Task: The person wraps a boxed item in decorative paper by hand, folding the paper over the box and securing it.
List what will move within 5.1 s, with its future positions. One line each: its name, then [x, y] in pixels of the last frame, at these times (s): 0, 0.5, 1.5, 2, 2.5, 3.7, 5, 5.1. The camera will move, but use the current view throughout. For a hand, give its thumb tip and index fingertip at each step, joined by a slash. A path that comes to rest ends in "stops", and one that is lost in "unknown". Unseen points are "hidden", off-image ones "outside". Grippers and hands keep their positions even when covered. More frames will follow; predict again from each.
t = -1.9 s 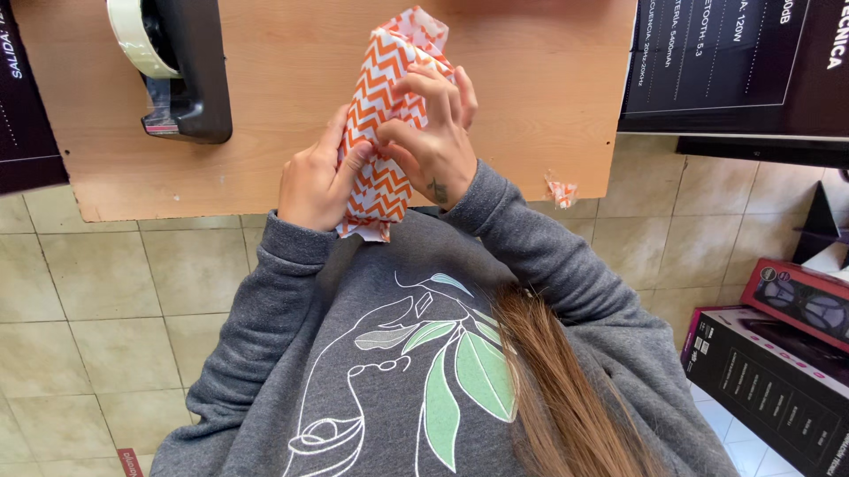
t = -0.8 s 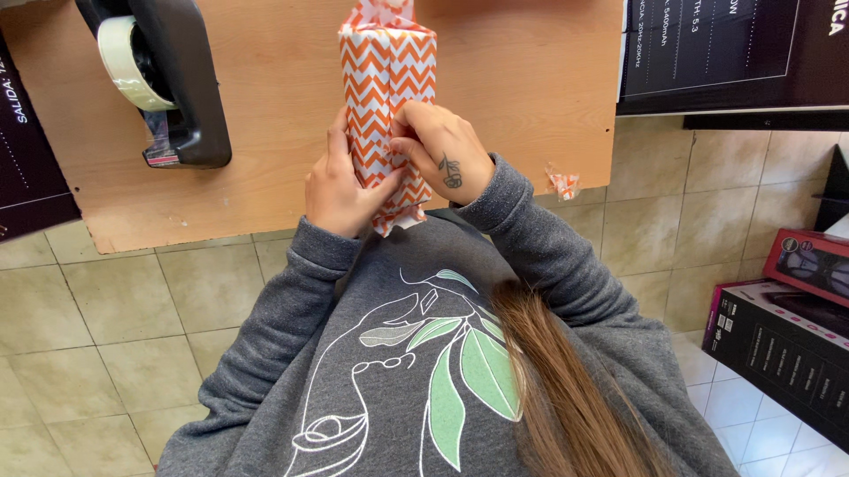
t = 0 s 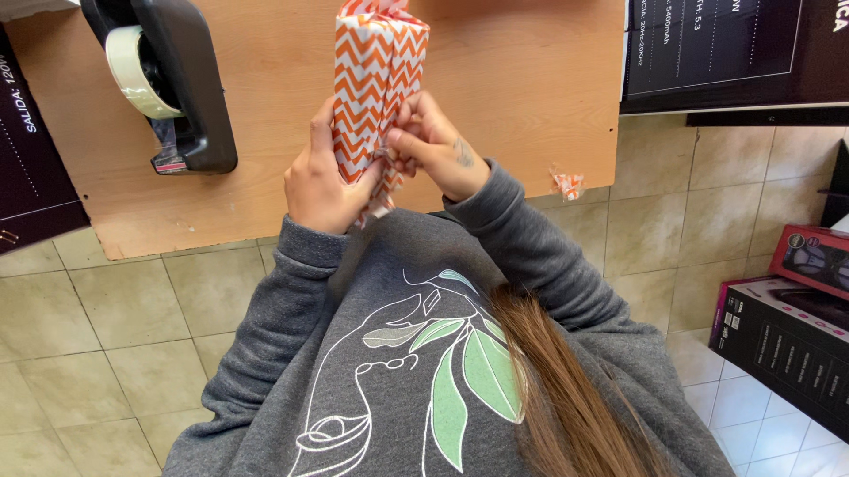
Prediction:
orange chevron wrapping paper: [375, 101] [390, 144] [357, 97] [426, 86] [397, 121] [377, 90] [404, 145] [424, 147]
white glass screen protector box: hidden hidden hidden hidden hidden [416, 91] [426, 87] [427, 75]
left hand: [380, 162]/[333, 96] [387, 192]/[367, 123] [359, 141]/[332, 89] [442, 168]/[401, 83] [392, 171]/[341, 104] [370, 128]/[336, 83] [383, 116]/[391, 77] [402, 111]/[405, 95]
right hand: [390, 134]/[399, 119] [396, 158]/[383, 161] [566, 186]/[568, 180] [525, 191]/[546, 144] [402, 187]/[411, 141] [413, 126]/[402, 91] [442, 132]/[457, 103] [438, 125]/[451, 100]

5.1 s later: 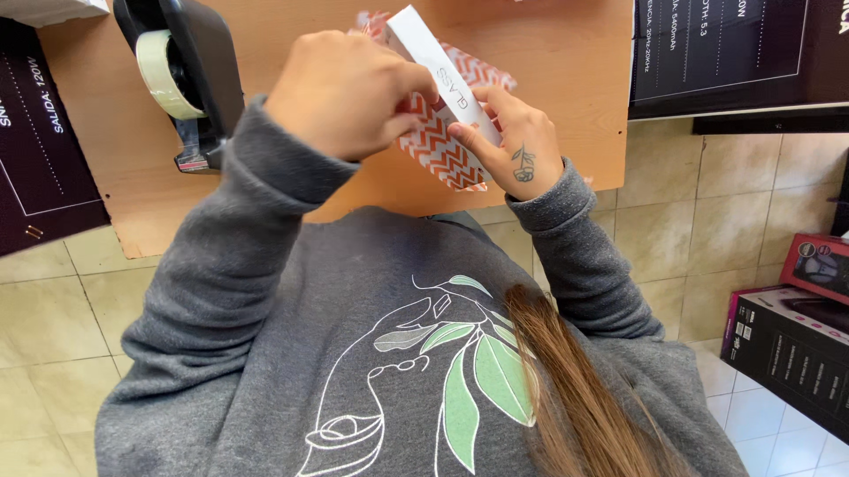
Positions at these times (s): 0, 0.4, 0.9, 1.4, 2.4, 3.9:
orange chevron wrapping paper: [438, 148] [450, 165] [445, 179] [443, 177] [432, 179] [427, 180]
white glass screen protector box: [442, 80] [469, 112] [468, 122] [464, 110] [444, 97] [465, 127]
left hand: [418, 113]/[421, 98] [442, 146]/[440, 76] [454, 174]/[443, 85] [446, 148]/[422, 111] [464, 143]/[430, 117] [439, 130]/[420, 123]
right hand: [452, 127]/[464, 103] [478, 109]/[467, 107] [479, 115]/[464, 122] [472, 120]/[463, 115] [452, 133]/[463, 117] [434, 148]/[445, 140]

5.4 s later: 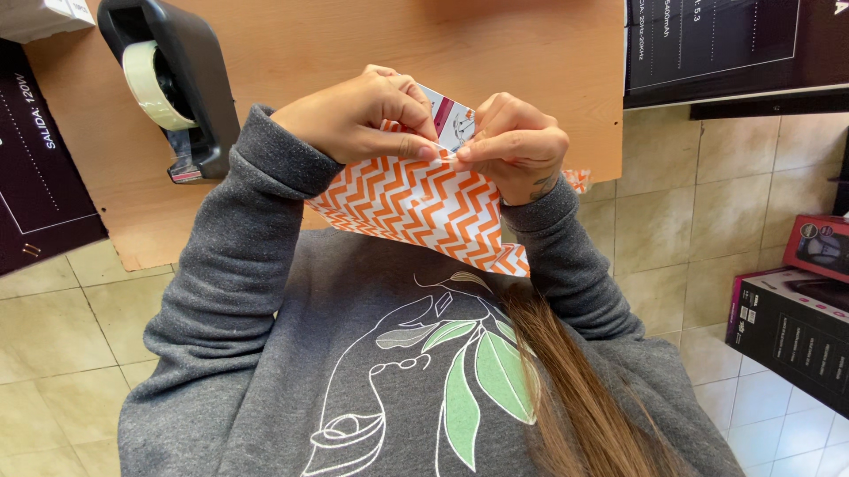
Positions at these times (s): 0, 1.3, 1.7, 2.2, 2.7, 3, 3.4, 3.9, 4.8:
orange chevron wrapping paper: [422, 203] [445, 190] [449, 190] [422, 214] [409, 241] [405, 241] [403, 236] [482, 208] [821, 267]
left hand: [432, 157]/[430, 158] [454, 176]/[441, 153] [454, 171]/[443, 143] [451, 163]/[453, 167] [423, 195]/[419, 199] [422, 178]/[420, 186] [413, 168]/[414, 177] [387, 53]/[386, 36] [542, 191]/[555, 140]
right hand: [456, 161]/[462, 156] [450, 150]/[519, 82] [455, 159]/[458, 142] [446, 193]/[448, 191] [437, 198]/[428, 201] [437, 195]/[425, 198] [432, 196]/[419, 195] [523, 214]/[523, 209] [848, 296]/[845, 275]

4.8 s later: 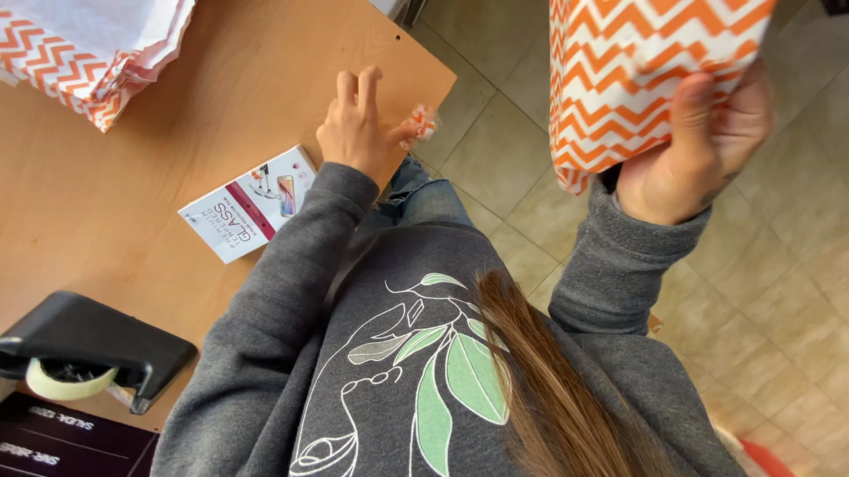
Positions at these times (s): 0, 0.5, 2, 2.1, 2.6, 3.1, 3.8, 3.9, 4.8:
orange chevron wrapping paper: [637, 73] [250, 98] outside stops
white glass screen protector box: [252, 204] [252, 204] [300, 196] [289, 216] outside outside hidden hidden hidden
box wrapped in orange chevron paper: hidden hidden hidden hidden hidden outside outside outside [251, 166]
left hand: [419, 130]/[377, 83] [253, 169]/[198, 123] [245, 224]/[240, 222] [246, 239]/[231, 237] [84, 436]/outside outside outside outside [186, 302]/[106, 288]
right hand: [699, 77]/[702, 31] [282, 273]/[252, 225] [329, 170]/[307, 134] [321, 191]/[296, 152] outside outside outside outside [235, 165]/[213, 126]

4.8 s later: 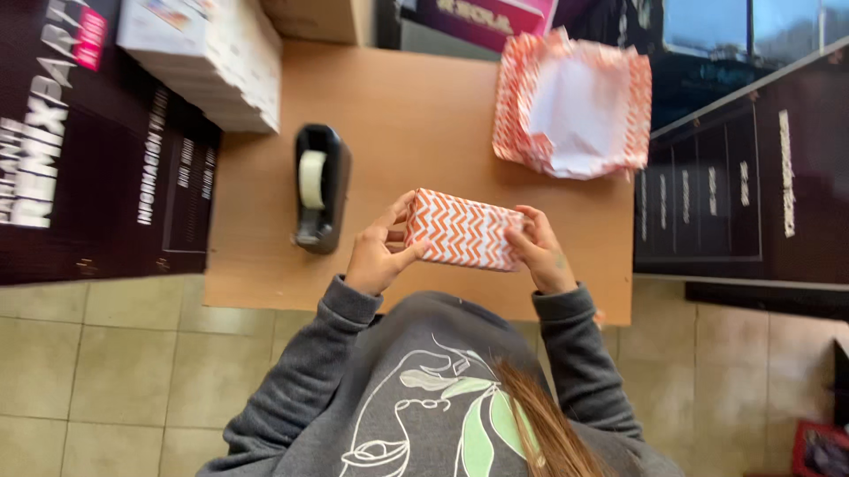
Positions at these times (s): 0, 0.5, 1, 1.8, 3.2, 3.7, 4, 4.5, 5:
box wrapped in orange chevron paper: [466, 231] [470, 249] [467, 255] [467, 292] [461, 303] [461, 317] [458, 322] [466, 319] [467, 317]
left hand: [431, 244]/[412, 191] [483, 261]/[473, 226] [499, 295]/[468, 202] [476, 320]/[509, 232] [472, 333]/[509, 236] [467, 341]/[513, 249] [467, 346]/[513, 254] [474, 353]/[518, 253] [476, 354]/[517, 251]
right hand: [508, 230]/[517, 208] [469, 290]/[487, 206] [531, 295]/[496, 214] [508, 285]/[519, 272] [519, 275]/[523, 273] [523, 276]/[535, 289] [521, 289]/[526, 292] [522, 326]/[513, 290] [531, 327]/[528, 300]

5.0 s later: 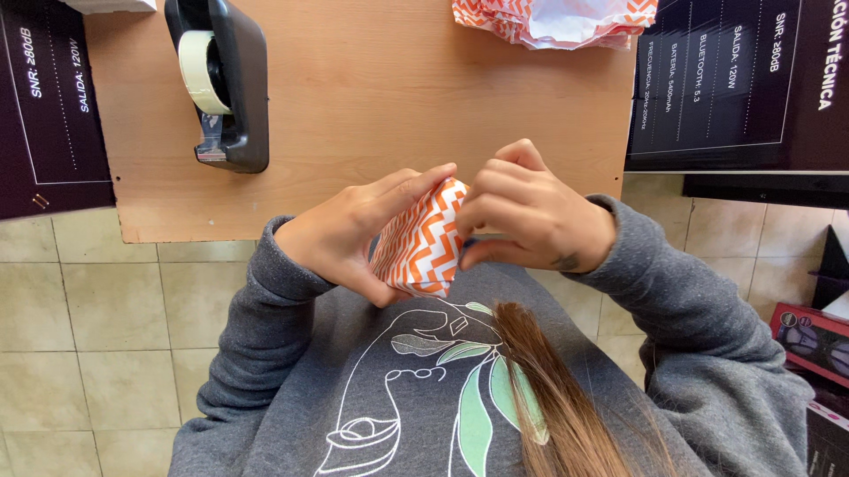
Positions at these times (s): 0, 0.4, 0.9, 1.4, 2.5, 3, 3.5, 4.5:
box wrapped in orange chevron paper: [423, 241] [427, 250] [426, 260] [426, 260] [430, 213] [439, 189] [434, 162] [418, 151]
left hand: [407, 293]/[448, 168] [396, 296]/[459, 184] [395, 305]/[457, 188] [393, 302]/[463, 191] [437, 277]/[414, 177] [466, 242]/[436, 203] [464, 223]/[418, 227] [440, 221]/[408, 248]
right hand: [462, 263]/[460, 230] [468, 242]/[458, 234] [459, 219]/[457, 216] [461, 236]/[471, 241] [481, 214]/[478, 186] [458, 223]/[448, 227] [462, 240]/[457, 241] [450, 239]/[455, 245]

